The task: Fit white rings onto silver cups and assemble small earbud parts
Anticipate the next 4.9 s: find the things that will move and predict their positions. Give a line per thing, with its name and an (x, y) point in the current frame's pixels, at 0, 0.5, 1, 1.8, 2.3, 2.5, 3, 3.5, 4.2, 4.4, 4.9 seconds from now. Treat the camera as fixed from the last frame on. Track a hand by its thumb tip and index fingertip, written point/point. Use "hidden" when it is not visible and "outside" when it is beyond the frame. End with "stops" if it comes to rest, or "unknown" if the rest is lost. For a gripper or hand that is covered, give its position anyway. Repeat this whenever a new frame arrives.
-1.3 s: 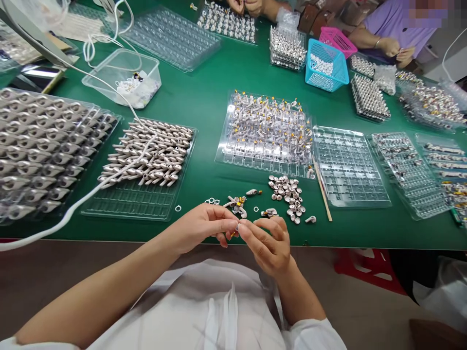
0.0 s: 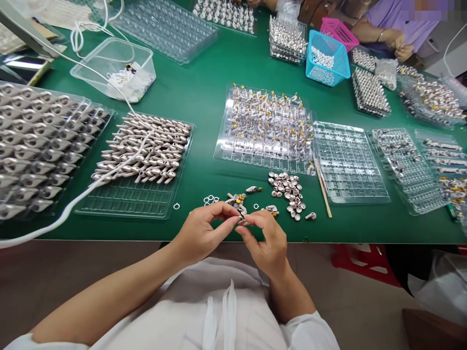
silver earbud body with yellow flex tab: (242, 220) (241, 229) (240, 225) (244, 225) (242, 228) (244, 229) (243, 226) (243, 221) (241, 233) (239, 239) (237, 245)
left hand: (239, 218)/(239, 220) (241, 226)/(243, 228) (243, 218)/(237, 220) (239, 219)/(242, 217) (233, 222)/(244, 216) (234, 225)/(247, 218) (234, 226)/(248, 219) (236, 221)/(244, 221) (241, 230)/(238, 230) (241, 238)/(236, 236) (237, 238)/(232, 246)
right hand: (242, 229)/(244, 220) (249, 233)/(246, 226) (247, 235)/(242, 229) (250, 235)/(245, 222) (247, 240)/(254, 213) (246, 229)/(246, 218) (241, 228)/(240, 222) (243, 227)/(242, 220) (243, 234)/(241, 234) (242, 241)/(242, 239) (241, 247)/(241, 247)

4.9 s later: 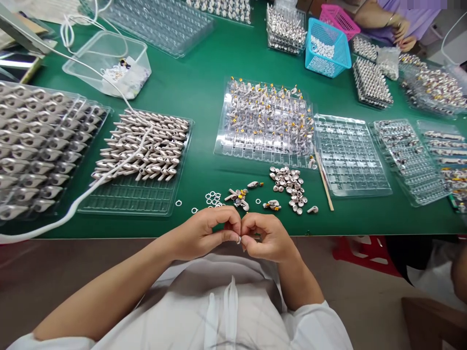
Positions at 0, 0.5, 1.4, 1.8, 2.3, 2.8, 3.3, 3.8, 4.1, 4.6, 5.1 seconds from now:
silver earbud body with yellow flex tab: (240, 239) (237, 236) (230, 243) (230, 244) (232, 237) (239, 227) (261, 235) (273, 236) (275, 235) (275, 234) (275, 228)
left hand: (241, 232)/(235, 240) (233, 227)/(231, 237) (231, 236)/(227, 243) (232, 236)/(227, 244) (227, 229)/(225, 237) (214, 211)/(215, 218) (221, 198)/(219, 201) (279, 191)/(278, 194) (285, 194)/(283, 190) (292, 193)/(290, 191) (263, 224)/(268, 222)
right hand: (244, 241)/(244, 241) (243, 240)/(243, 242) (235, 243)/(233, 245) (234, 243)/(233, 247) (236, 237)/(235, 236) (244, 229)/(244, 232) (263, 238)/(263, 239) (276, 239)/(275, 241) (278, 238)/(277, 239) (278, 236)/(277, 238) (279, 231)/(279, 231)

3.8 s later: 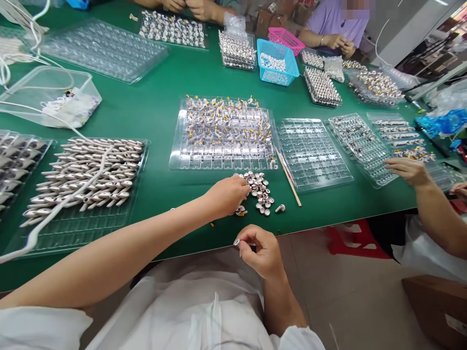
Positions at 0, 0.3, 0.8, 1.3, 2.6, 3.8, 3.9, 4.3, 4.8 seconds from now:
silver earbud body with yellow flex tab: (237, 242) (240, 241) (239, 239) (232, 233) (203, 229) (208, 228) (208, 229) (207, 230) (201, 224)
small round silver cup: hidden hidden (256, 192) hidden (191, 224) (195, 228) (196, 229) (195, 230) (191, 227)
left hand: (244, 195)/(245, 198) (251, 198)/(250, 194) (256, 195)/(256, 193) (223, 231)/(228, 228) (189, 229)/(195, 221) (191, 231)/(205, 223) (191, 232)/(205, 224) (192, 233)/(203, 226) (190, 230)/(195, 227)
right hand: (241, 244)/(240, 247) (243, 243)/(242, 245) (243, 241)/(243, 244) (237, 236)/(235, 235) (208, 228)/(204, 231) (202, 230)/(207, 234) (202, 230)/(208, 234) (200, 231)/(203, 235) (197, 231)/(202, 224)

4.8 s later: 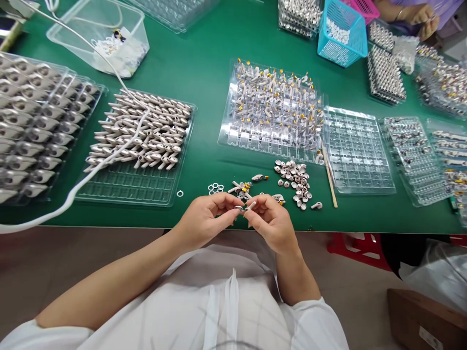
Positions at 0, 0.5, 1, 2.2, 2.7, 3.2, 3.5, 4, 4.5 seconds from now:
silver earbud body with yellow flex tab: (250, 207) (248, 206) (253, 204) (251, 215) (250, 216) (253, 209) (251, 210) (252, 218) (251, 215)
left hand: (242, 211)/(243, 209) (240, 212)/(241, 209) (247, 213)/(247, 209) (244, 217)/(247, 215) (247, 208)/(247, 200) (254, 216)/(251, 209) (251, 218)/(251, 212) (245, 226)/(249, 222) (244, 219)/(250, 216)
right hand: (247, 213)/(248, 207) (245, 213)/(247, 206) (252, 210)/(252, 201) (257, 222)/(250, 209) (253, 221)/(250, 216) (255, 213)/(265, 208) (252, 215)/(263, 207) (257, 222)/(257, 198) (255, 220)/(253, 214)

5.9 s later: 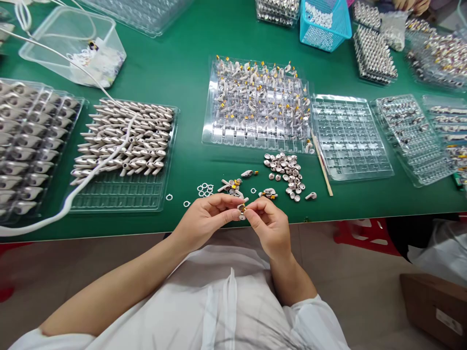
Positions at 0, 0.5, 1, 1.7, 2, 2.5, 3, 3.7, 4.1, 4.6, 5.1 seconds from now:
silver earbud body with yellow flex tab: (242, 210) (241, 210) (244, 209) (243, 212) (241, 210) (240, 211) (240, 209) (239, 217) (239, 223) stops
small round silver cup: (242, 216) (239, 217) (242, 215) (243, 219) (242, 216) (240, 218) (236, 222) (237, 220) (238, 228) (235, 226) (233, 225)
left hand: (243, 212)/(243, 204) (245, 209)/(243, 205) (246, 210)/(247, 203) (245, 214)/(247, 208) (244, 211)/(243, 206) (243, 213)/(243, 206) (233, 216)/(234, 212) (230, 222)/(237, 216) (228, 230)/(235, 226) (225, 231)/(231, 233) (223, 230)/(231, 233)
right hand: (247, 211)/(245, 214) (247, 212)/(244, 214) (248, 210)/(247, 213) (245, 210)/(246, 213) (246, 211)/(243, 211) (244, 209)/(243, 213) (247, 213)/(245, 204) (246, 218)/(243, 214) (247, 222)/(243, 220) (246, 223)/(243, 222) (247, 225)/(246, 223)

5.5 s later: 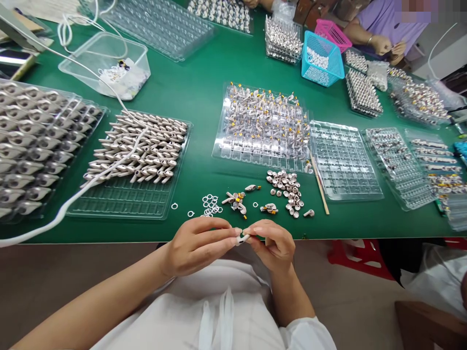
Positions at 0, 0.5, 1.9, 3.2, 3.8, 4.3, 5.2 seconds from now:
silver earbud body with yellow flex tab: (244, 237) (241, 225) (242, 223) (243, 216) (245, 217) stops
small round silver cup: (239, 240) (238, 226) (239, 223) (242, 220) stops
left hand: (229, 244)/(240, 243) (236, 227)/(242, 222) (241, 227)/(244, 221) (244, 215)/(243, 213) (244, 219)/(245, 215) (244, 219)/(246, 214) (243, 221)/(243, 221)
right hand: (249, 239)/(255, 233) (245, 229)/(244, 226) (245, 223)/(245, 222) (242, 228)/(244, 222) (248, 225)/(247, 219) (247, 227)/(245, 218) (252, 222)/(247, 217)

